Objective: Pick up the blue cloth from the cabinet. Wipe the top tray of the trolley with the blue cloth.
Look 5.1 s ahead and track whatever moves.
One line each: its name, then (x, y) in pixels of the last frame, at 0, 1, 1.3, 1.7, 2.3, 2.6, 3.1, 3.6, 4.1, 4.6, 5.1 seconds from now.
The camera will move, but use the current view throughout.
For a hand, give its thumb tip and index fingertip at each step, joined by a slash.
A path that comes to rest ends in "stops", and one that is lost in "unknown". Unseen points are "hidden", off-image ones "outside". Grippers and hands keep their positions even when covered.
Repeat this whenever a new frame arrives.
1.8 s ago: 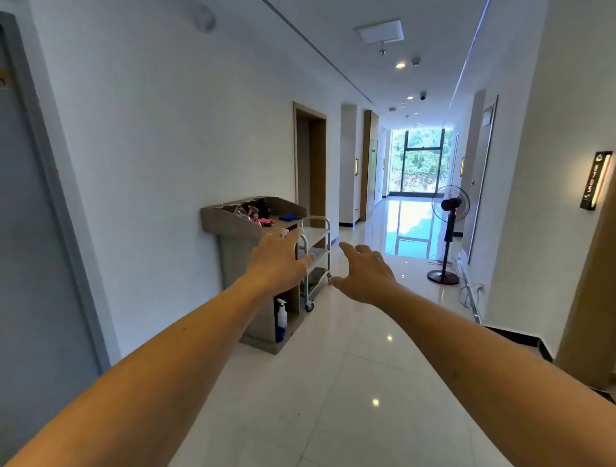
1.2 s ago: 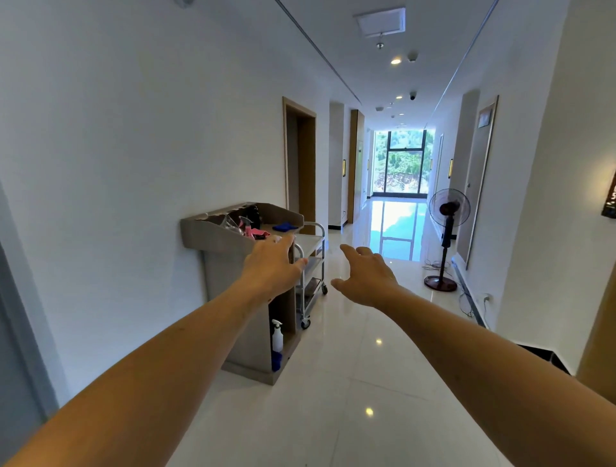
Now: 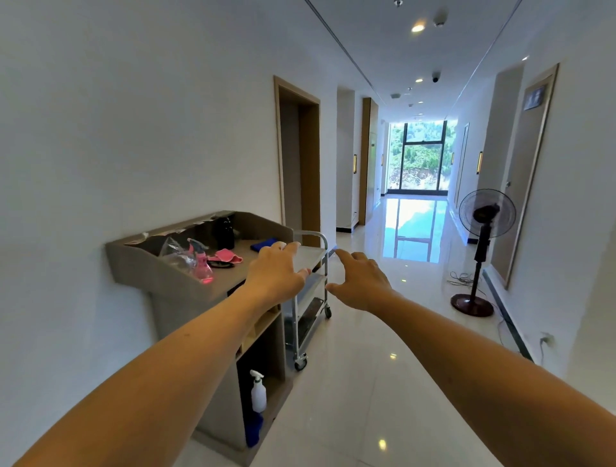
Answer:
blue cloth: (266, 246) (266, 246) (266, 246) (266, 246) (266, 246) (268, 249) (271, 248) (293, 234) (337, 232) (353, 233) (355, 225)
left hand: (311, 267)/(296, 239) (284, 223)/(277, 212) (284, 220)/(275, 211) (272, 228)/(263, 221) (257, 233)/(250, 227) (253, 237)/(247, 231) (254, 236)/(248, 230) (276, 225)/(270, 219) (321, 222)/(316, 214) (338, 225)/(334, 219) (340, 221)/(336, 217)
right hand: (323, 282)/(335, 249) (290, 231)/(297, 216) (293, 224)/(295, 211) (284, 232)/(285, 223) (260, 243)/(262, 237) (255, 249)/(257, 243) (263, 244)/(262, 241) (286, 228)/(285, 226) (329, 225)/(329, 221) (347, 226)/(347, 223) (349, 219)/(349, 217)

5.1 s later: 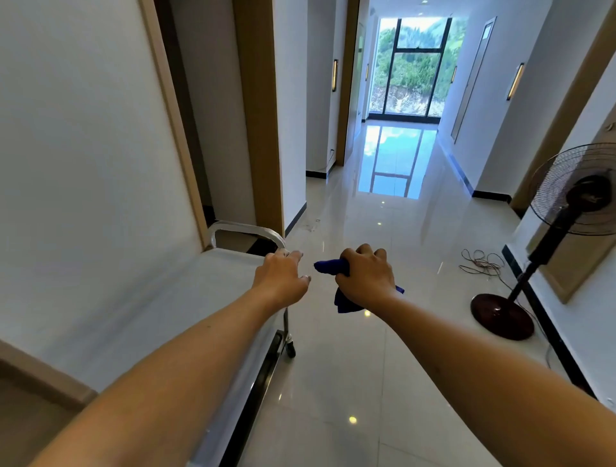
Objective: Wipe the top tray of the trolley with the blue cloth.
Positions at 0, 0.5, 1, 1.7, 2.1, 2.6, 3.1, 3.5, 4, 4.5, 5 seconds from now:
blue cloth: (357, 281) (308, 261) (250, 296) (199, 353) (194, 371) (188, 372) (134, 364) (117, 366) (171, 361) (223, 354) (214, 341)
left hand: (312, 274)/(301, 251) (273, 260)/(257, 246) (212, 318)/(188, 318) (171, 382)/(150, 391) (161, 390)/(141, 398) (159, 388)/(137, 405) (169, 392)/(140, 407) (170, 393)/(141, 408) (167, 392)/(138, 407) (171, 383)/(145, 390) (179, 352)/(160, 357)
right hand: (343, 270)/(343, 259) (296, 254)/(290, 245) (240, 291)/(229, 293) (186, 357)/(178, 360) (189, 388)/(172, 391) (181, 388)/(163, 388) (120, 382)/(104, 377) (101, 384)/(87, 377) (157, 377)/(142, 368) (210, 367)/(198, 355) (198, 351)/(186, 342)

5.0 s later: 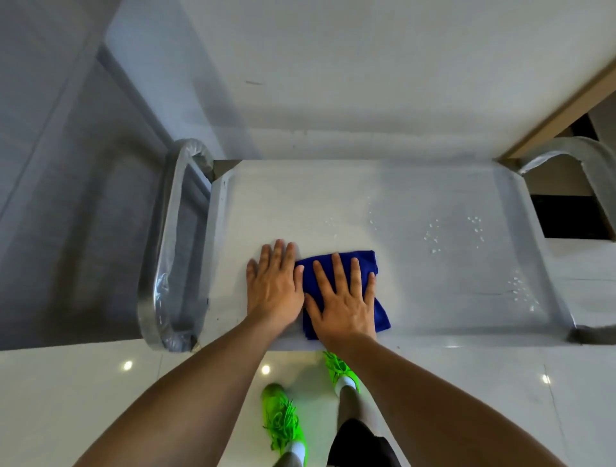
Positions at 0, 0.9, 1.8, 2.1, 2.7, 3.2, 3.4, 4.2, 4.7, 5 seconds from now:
blue cloth: (342, 294) (344, 192) (390, 315) (413, 313) (438, 217) (431, 180) (437, 196) (513, 305) (515, 251) (498, 194)
left hand: (299, 263)/(289, 239) (306, 265)/(293, 240) (308, 261)/(298, 235) (373, 258)/(364, 231) (399, 238)/(378, 226) (402, 240)/(377, 225) (404, 238)/(377, 218) (461, 258)/(459, 230) (467, 249)/(458, 249) (462, 251)/(458, 240)
right hand: (308, 291)/(319, 259) (314, 188)/(327, 166) (357, 309)/(373, 279) (380, 304)/(395, 274) (408, 212)/(419, 188) (402, 177)/(413, 154) (409, 191)/(420, 169) (483, 291)/(495, 267) (485, 237)/(498, 216) (470, 183)/(482, 164)

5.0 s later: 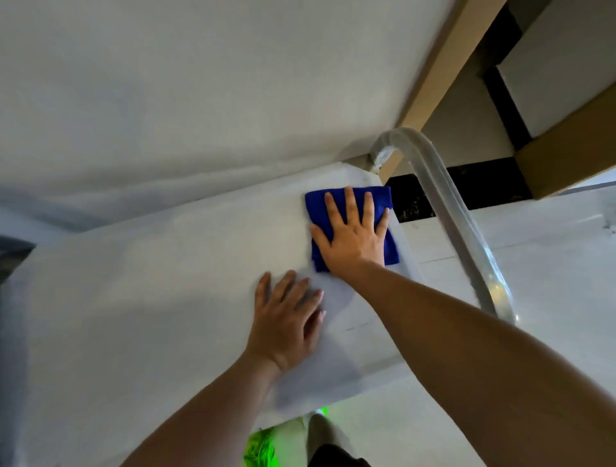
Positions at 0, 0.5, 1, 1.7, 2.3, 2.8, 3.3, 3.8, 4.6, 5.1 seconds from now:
blue cloth: (351, 227) (348, 216) (365, 303) (169, 351) (72, 313) (207, 265) (356, 258) (274, 310) (95, 437) (245, 373)
left hand: (318, 308)/(315, 292) (316, 310)/(314, 293) (298, 313)/(289, 278) (69, 424)/(44, 393) (83, 393)/(50, 372) (152, 329)/(129, 300) (285, 292)/(272, 256) (173, 345)/(152, 308) (10, 460)/outside (179, 388)/(162, 347)
right hand: (316, 223)/(332, 192) (314, 213)/(329, 183) (326, 295)/(348, 262) (117, 370)/(137, 319) (22, 346)/(30, 303) (166, 274)/(177, 237) (322, 250)/(340, 219) (229, 306)/(254, 269) outside/(43, 431) (204, 391)/(217, 339)

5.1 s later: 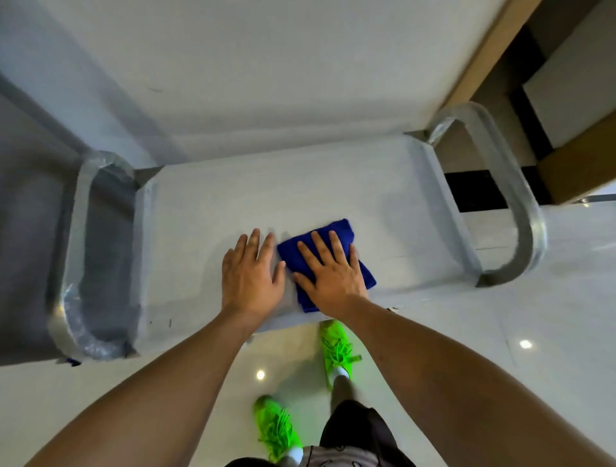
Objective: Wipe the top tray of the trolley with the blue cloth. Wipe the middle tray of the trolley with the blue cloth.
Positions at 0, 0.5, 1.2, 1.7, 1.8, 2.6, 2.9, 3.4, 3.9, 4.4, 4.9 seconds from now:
blue cloth: (325, 264) (433, 278) (275, 320) (191, 359) (192, 376) (256, 343) (248, 334) (243, 317) (239, 294) (226, 253) (221, 238)
left hand: (281, 262)/(268, 234) (344, 267)/(337, 240) (180, 345)/(168, 318) (141, 426)/(121, 408) (147, 434)/(126, 419) (220, 377)/(206, 364) (218, 343)/(205, 328) (211, 304)/(196, 291) stops
right hand: (297, 270)/(303, 240) (405, 265)/(425, 245) (235, 325)/(253, 289) (187, 384)/(161, 356) (199, 406)/(166, 384) (255, 354)/(233, 336) (230, 347)/(225, 324) (219, 318)/(219, 294) (216, 300)/(216, 278) (204, 259)/(208, 238) (200, 244)/(204, 226)

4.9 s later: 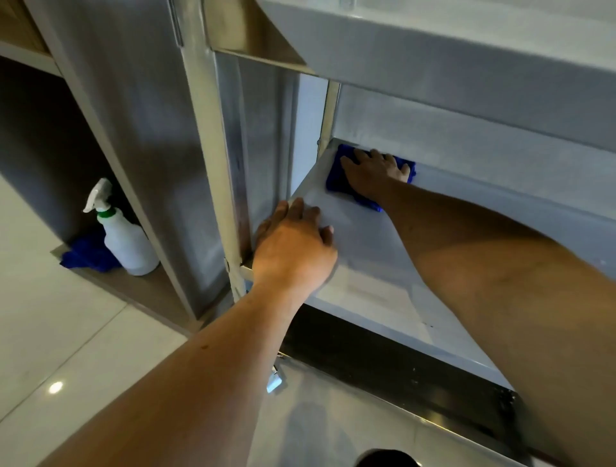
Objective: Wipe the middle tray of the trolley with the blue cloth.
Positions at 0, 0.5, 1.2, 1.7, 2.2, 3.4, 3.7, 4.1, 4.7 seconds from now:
blue cloth: (371, 176) (391, 241) (457, 310) (477, 255) (468, 201) (502, 347) (531, 361) (585, 359) (544, 243)
left hand: (327, 223)/(318, 204) (328, 226)/(318, 224) (385, 240)/(374, 224) (437, 246)/(417, 244) (438, 247)/(414, 236) (427, 253)/(402, 237) (424, 249)/(399, 243) (516, 274)/(491, 249) (511, 273)/(491, 249)
right hand: (346, 159)/(357, 152) (362, 217)/(375, 198) (432, 277)/(454, 251) (450, 228)/(466, 211) (449, 181)/(462, 173) (475, 309)/(488, 277) (506, 320)/(519, 287) (556, 316)/(574, 289) (523, 219)/(536, 213)

